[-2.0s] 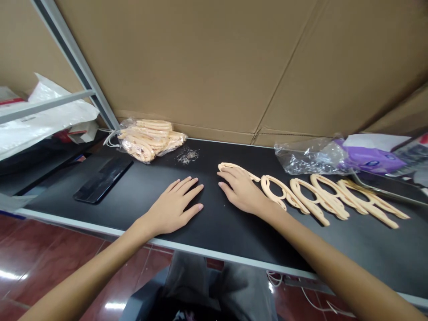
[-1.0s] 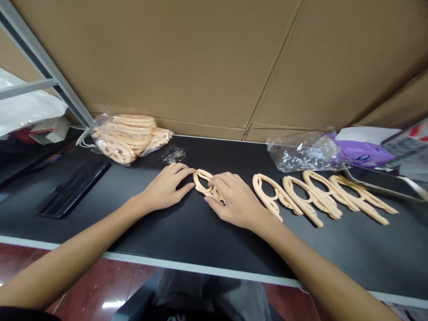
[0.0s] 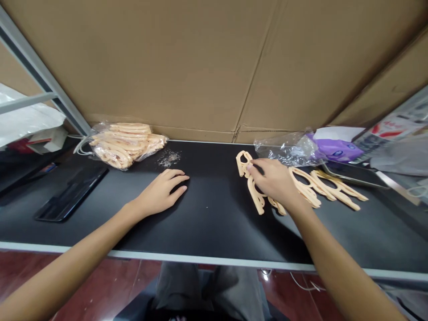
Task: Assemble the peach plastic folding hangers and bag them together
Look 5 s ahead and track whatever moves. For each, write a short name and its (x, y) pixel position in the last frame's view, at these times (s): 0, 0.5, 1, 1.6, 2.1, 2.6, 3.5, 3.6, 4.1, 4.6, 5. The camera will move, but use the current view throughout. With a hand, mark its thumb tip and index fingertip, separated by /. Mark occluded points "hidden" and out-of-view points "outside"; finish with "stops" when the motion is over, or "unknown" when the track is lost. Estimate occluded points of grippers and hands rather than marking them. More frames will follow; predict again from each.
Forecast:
peach folding hanger: (244, 163) (246, 163) (246, 167) (232, 184) (229, 186) stops
clear plastic bag: (286, 149) (286, 149) (286, 149) (267, 154) (228, 143) (228, 140) (201, 152) (201, 152) (199, 151) stops
left hand: (186, 187)/(190, 180) (248, 180)/(246, 166) (255, 187)/(251, 174) (233, 191)/(237, 191) (190, 137)/(194, 146) (193, 143)/(197, 149) (173, 138)/(174, 141) (173, 139)/(173, 141) (172, 140)/(171, 143) stops
right hand: (251, 167)/(249, 170) (321, 188)/(315, 189) (310, 192)/(308, 190) (295, 154)/(300, 159) (260, 138)/(257, 140) (266, 139)/(265, 147) (223, 146)/(228, 147) (223, 150)/(227, 150) (226, 151)/(228, 151) (226, 153)/(230, 153) (233, 154)/(234, 152)

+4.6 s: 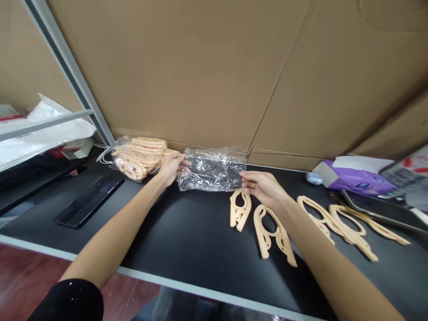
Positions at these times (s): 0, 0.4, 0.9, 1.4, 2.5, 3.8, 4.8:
peach folding hanger: (239, 209) (239, 209) (238, 215) (242, 227) (234, 274) (187, 185) (193, 185)
clear plastic bag: (212, 170) (209, 169) (202, 189) (203, 196) (197, 184) (190, 201) (202, 203)
left hand: (184, 156)/(185, 158) (183, 155)/(183, 157) (185, 165)/(185, 163) (215, 202)/(210, 186) (195, 188)/(200, 190) (206, 204)/(210, 209) (195, 185)/(199, 178)
right hand: (238, 174)/(242, 174) (245, 175)/(246, 173) (230, 236)/(233, 229) (247, 241)/(249, 232) (245, 313)/(241, 287) (198, 205)/(181, 195) (201, 193)/(188, 186)

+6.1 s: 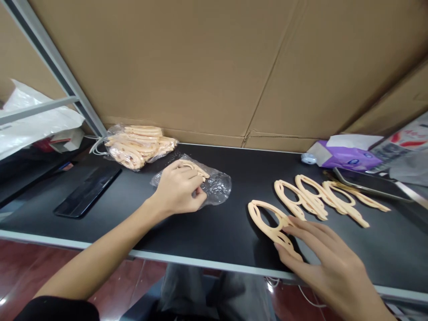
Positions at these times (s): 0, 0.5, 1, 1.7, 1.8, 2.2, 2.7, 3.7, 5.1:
peach folding hanger: (273, 227) (239, 198) (205, 182) (180, 194) (181, 194) (170, 194) stops
peach folding hanger: (292, 198) (292, 198) (292, 198) (292, 198) (292, 198) (292, 198) (292, 198) (286, 199) (206, 187)
clear plastic bag: (197, 181) (196, 182) (199, 189) (198, 190) (199, 190) (199, 189) (199, 188) (198, 190) (187, 187)
left hand: (197, 187)/(193, 193) (201, 191)/(198, 195) (196, 170)/(197, 176) (185, 172)/(188, 161) (185, 172)/(189, 163) (188, 178)/(190, 164) (188, 178)/(189, 164) (195, 180)/(199, 167) (202, 191)/(204, 198)
right hand: (282, 240)/(283, 231) (251, 213)/(249, 207) (214, 192)/(210, 192) (202, 202)/(195, 203) (208, 205)/(197, 207) (195, 225)/(184, 209) (193, 236)/(183, 215) (286, 212)/(284, 202) (206, 195)/(202, 194)

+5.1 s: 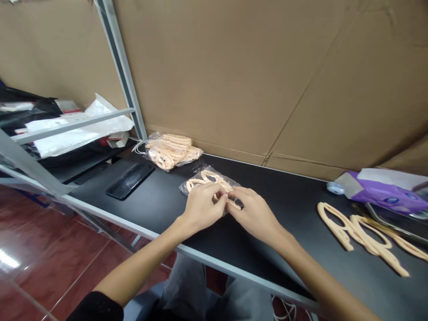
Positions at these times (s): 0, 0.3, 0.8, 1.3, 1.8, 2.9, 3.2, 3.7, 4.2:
peach folding hanger: (227, 192) (212, 196) (204, 195) hidden hidden hidden hidden hidden hidden
peach folding hanger: (338, 225) (338, 225) (338, 225) (338, 225) (334, 222) (283, 226) (279, 229) (240, 204) (221, 187)
clear plastic bag: (211, 189) (217, 191) (211, 191) (211, 193) (219, 193) (223, 195) (224, 197) (222, 198) (212, 191)
left hand: (223, 196)/(224, 201) (201, 177)/(206, 176) (195, 179)/(200, 176) (194, 182)/(199, 176) (205, 176)/(204, 171) (219, 190)/(219, 186) (219, 190)/(217, 187) (220, 186)/(223, 186) (210, 168)/(211, 168)
right hand: (226, 200)/(222, 199) (223, 211)/(220, 200) (215, 205)/(219, 200) (225, 204)/(222, 201) (328, 232)/(332, 230) (291, 243)/(294, 228) (292, 246)/(287, 236) (244, 215)/(242, 209) (227, 196)/(227, 194)

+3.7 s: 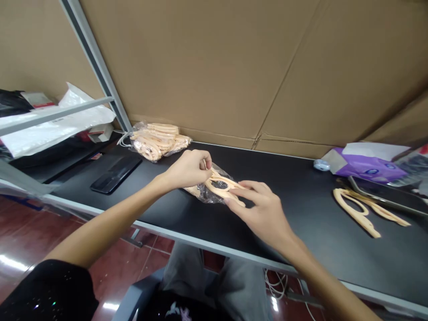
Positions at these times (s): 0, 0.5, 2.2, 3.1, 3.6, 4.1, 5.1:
peach folding hanger: (225, 188) (208, 173) hidden hidden hidden hidden hidden
peach folding hanger: (355, 210) (355, 210) (339, 205) (288, 205) (235, 186) (213, 176) hidden
clear plastic bag: (209, 184) (200, 179) (208, 180) (208, 179) (201, 175) (197, 176) (196, 177)
left hand: (206, 173)/(209, 172) (197, 156)/(199, 156) (191, 159)/(193, 158) (192, 155)/(194, 155) (219, 186)/(217, 188) (216, 186)/(215, 187) (216, 187)/(215, 191)
right hand: (230, 198)/(228, 193) (215, 182)/(215, 180) (332, 218)/(335, 216) (294, 222)/(294, 211) (240, 197)/(238, 189) (220, 190)/(211, 179) (221, 186)/(212, 182)

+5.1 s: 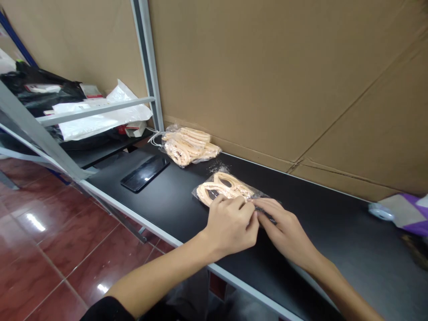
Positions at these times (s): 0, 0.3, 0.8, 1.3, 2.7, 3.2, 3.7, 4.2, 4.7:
clear plastic bag: (227, 193) (227, 192) (243, 202) (256, 200) (260, 199) (262, 200) (261, 204) (264, 204) (260, 208)
left hand: (252, 212)/(249, 216) (255, 212)/(249, 217) (240, 198)/(247, 190) (257, 195)/(261, 193) (248, 221)/(247, 215) (246, 225)/(248, 230) (249, 232)/(250, 236) (249, 238)/(252, 239) (238, 235)/(243, 234)
right hand: (256, 211)/(244, 203) (259, 211)/(246, 201) (287, 219)/(279, 198) (292, 224)/(284, 222) (300, 224)/(294, 224) (300, 225)/(295, 226) (300, 229)/(295, 232) (306, 231)/(301, 235) (302, 245)/(294, 246)

